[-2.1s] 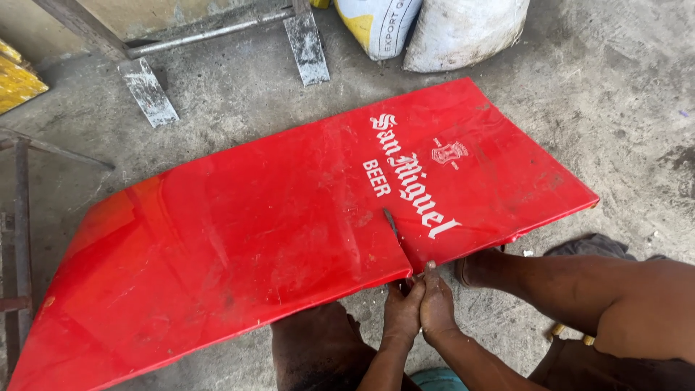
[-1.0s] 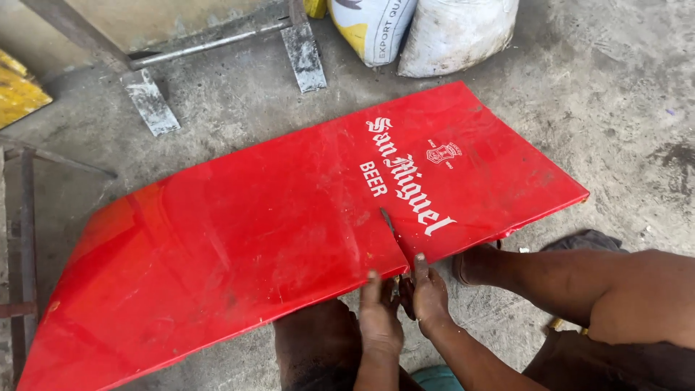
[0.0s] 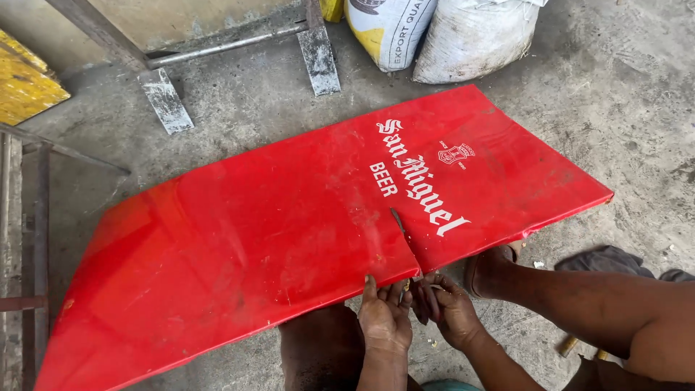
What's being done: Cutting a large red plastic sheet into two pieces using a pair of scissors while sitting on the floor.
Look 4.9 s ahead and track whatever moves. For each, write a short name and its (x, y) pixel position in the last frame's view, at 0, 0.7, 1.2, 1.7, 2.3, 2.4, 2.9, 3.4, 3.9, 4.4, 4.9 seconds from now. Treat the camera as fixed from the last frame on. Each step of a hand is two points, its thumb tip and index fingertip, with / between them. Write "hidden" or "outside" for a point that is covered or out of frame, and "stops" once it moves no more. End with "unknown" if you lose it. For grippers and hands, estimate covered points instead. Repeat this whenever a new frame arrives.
metal scissors with dark red handles: (419, 280) (419, 275) (419, 278) (419, 269) (412, 255) (412, 255) (411, 259) (415, 264) (411, 262) (410, 262) (428, 291)
left hand: (367, 277)/(381, 271) (361, 279)/(378, 270) (362, 283)/(380, 274) (436, 282)/(423, 282) (430, 276)/(416, 270) (430, 278)/(414, 271) (427, 284)/(416, 277) (412, 280)/(401, 269) (372, 282)/(384, 275) (371, 281)/(384, 275) (364, 265)/(367, 253)
right hand: (431, 289)/(427, 280) (430, 275)/(421, 275) (419, 284)/(428, 288) (424, 283)/(424, 284) (430, 272)/(414, 272) (431, 270)/(414, 271) (437, 268)/(422, 270) (440, 257)/(429, 261) (421, 285)/(417, 278) (423, 274)/(412, 283) (422, 280)/(411, 270)

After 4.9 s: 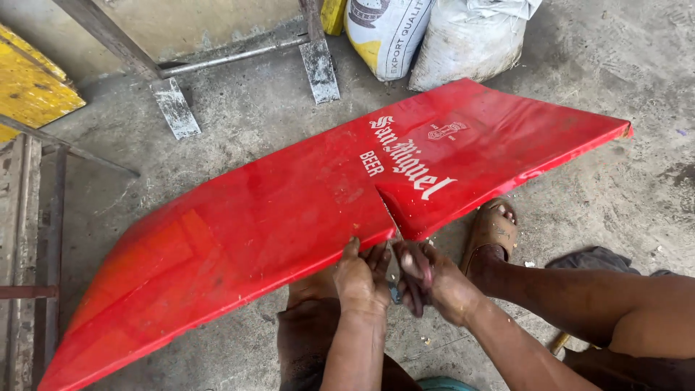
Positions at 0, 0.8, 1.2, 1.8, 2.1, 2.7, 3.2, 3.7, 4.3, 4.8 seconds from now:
red San Miguel Beer sheet: (309, 203) (314, 199) (327, 209) (310, 145) (307, 133) (306, 125) (312, 129) (316, 153) (329, 177) (327, 149)
metal scissors with dark red handles: (407, 260) (426, 320) (422, 312) stops
left hand: (353, 243)/(357, 235) (359, 225)/(371, 229) (377, 230)/(386, 238) (294, 126)/(293, 121) (282, 138)/(242, 106) (283, 129)/(251, 86) (287, 140)/(254, 96) (170, 160)/(191, 176) (209, 189)/(208, 187) (266, 122)/(258, 114)
right hand: (405, 256)/(396, 250) (409, 383)/(419, 375) (474, 220)/(455, 218) (436, 85)/(439, 100) (435, 61)/(431, 82) (455, 55)/(447, 79) (485, 43)/(474, 54) (485, 61)/(474, 74) (498, 117)/(494, 137) (371, 152)/(355, 90)

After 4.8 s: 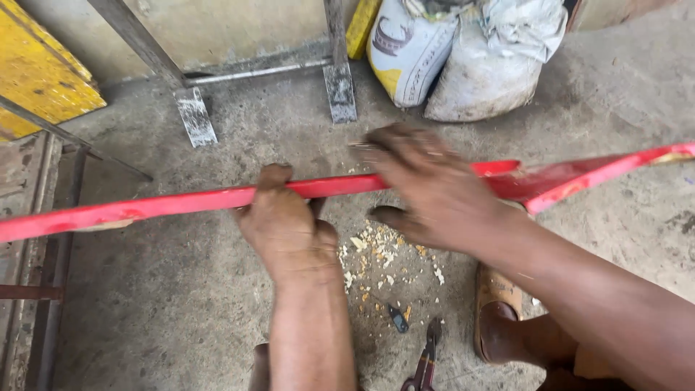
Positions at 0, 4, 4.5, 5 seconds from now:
red San Miguel Beer sheet: (337, 187) (616, 130) (546, 143) (407, 113)
left hand: (277, 173)/(270, 162) (347, 107)/(375, 141) (317, 155)/(311, 158) (209, 211)/(204, 208)

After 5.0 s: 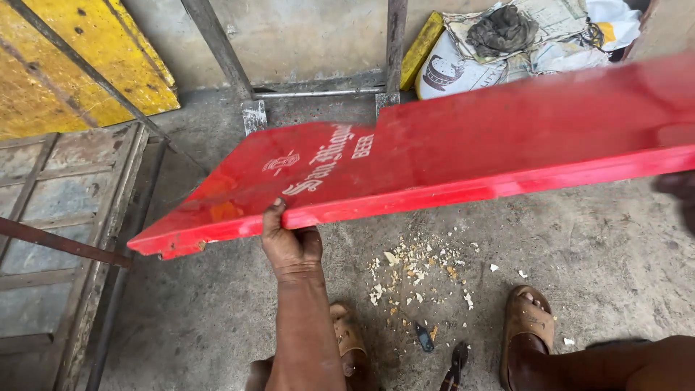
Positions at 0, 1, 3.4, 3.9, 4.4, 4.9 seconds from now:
red San Miguel Beer sheet: (467, 147) (449, 239) stops
left hand: (280, 204)/(277, 200) (361, 298)/(368, 298) (381, 269)/(401, 272) (385, 274)/(404, 278) stops
right hand: (672, 197)/(649, 184) (627, 246)/(625, 256) unknown

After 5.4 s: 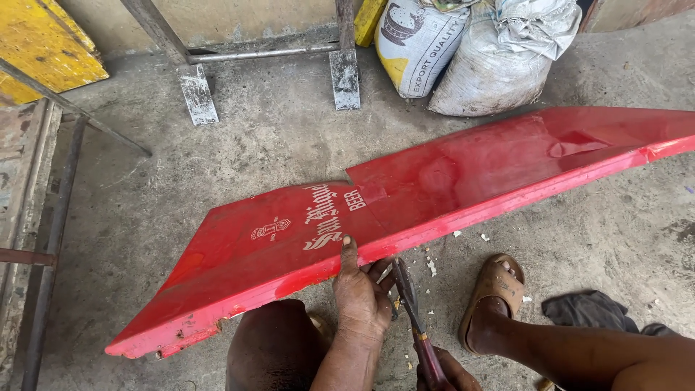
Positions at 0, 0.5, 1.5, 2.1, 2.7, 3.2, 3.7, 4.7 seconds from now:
metal scissors with dark red handles: (418, 330) (422, 324) (419, 315) (417, 304) (420, 314) (419, 314) (419, 306) (415, 297)
left hand: (345, 243)/(367, 242) (348, 243)/(368, 244) (350, 245)/(366, 247) (448, 291)/(425, 274) (369, 257)/(379, 263) (370, 256)/(379, 264) (458, 296)/(421, 279) (444, 291)/(428, 285)
right hand: (427, 370)/(420, 349) (430, 372)/(426, 331) (421, 369)/(420, 321) (432, 357)/(428, 323) (423, 366)/(418, 326) (426, 376)/(420, 321) (424, 368)/(419, 321) (434, 365)/(425, 339)

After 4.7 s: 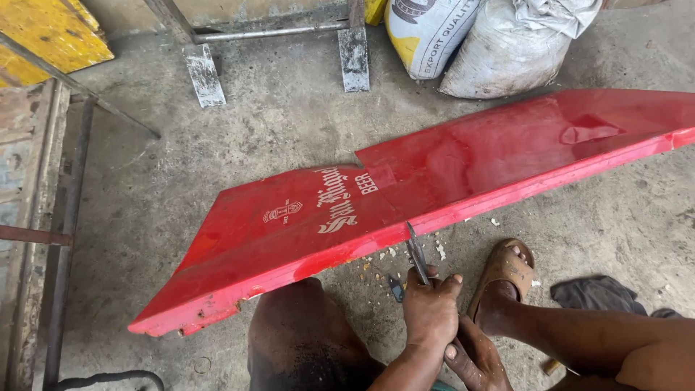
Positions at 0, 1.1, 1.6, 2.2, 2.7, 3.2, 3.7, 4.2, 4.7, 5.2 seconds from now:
red San Miguel Beer sheet: (428, 182) (428, 182) (428, 182) (433, 188) (433, 188) (435, 189) (440, 192) stops
metal scissors with dark red handles: (428, 285) (431, 285) (431, 280) (437, 300) (448, 301) (439, 299) (435, 304) (437, 312) (441, 309) (445, 312)
left hand: (459, 280)/(442, 273) (446, 275)/(445, 276) (453, 265)/(444, 277) (405, 241)/(402, 246) (388, 226)/(394, 225) (389, 232)/(395, 232) (463, 288)/(444, 286) (454, 322)/(447, 303) (395, 232)/(402, 241) (398, 239)/(400, 243)
right hand: (447, 352)/(437, 327) (459, 330)/(444, 324) (460, 327)/(445, 316) (464, 325)/(446, 321) (498, 332)/(472, 330) (456, 353)/(446, 323) (451, 357)/(448, 329) (470, 350)/(451, 333) (480, 374)/(461, 338) (476, 369)/(460, 340)

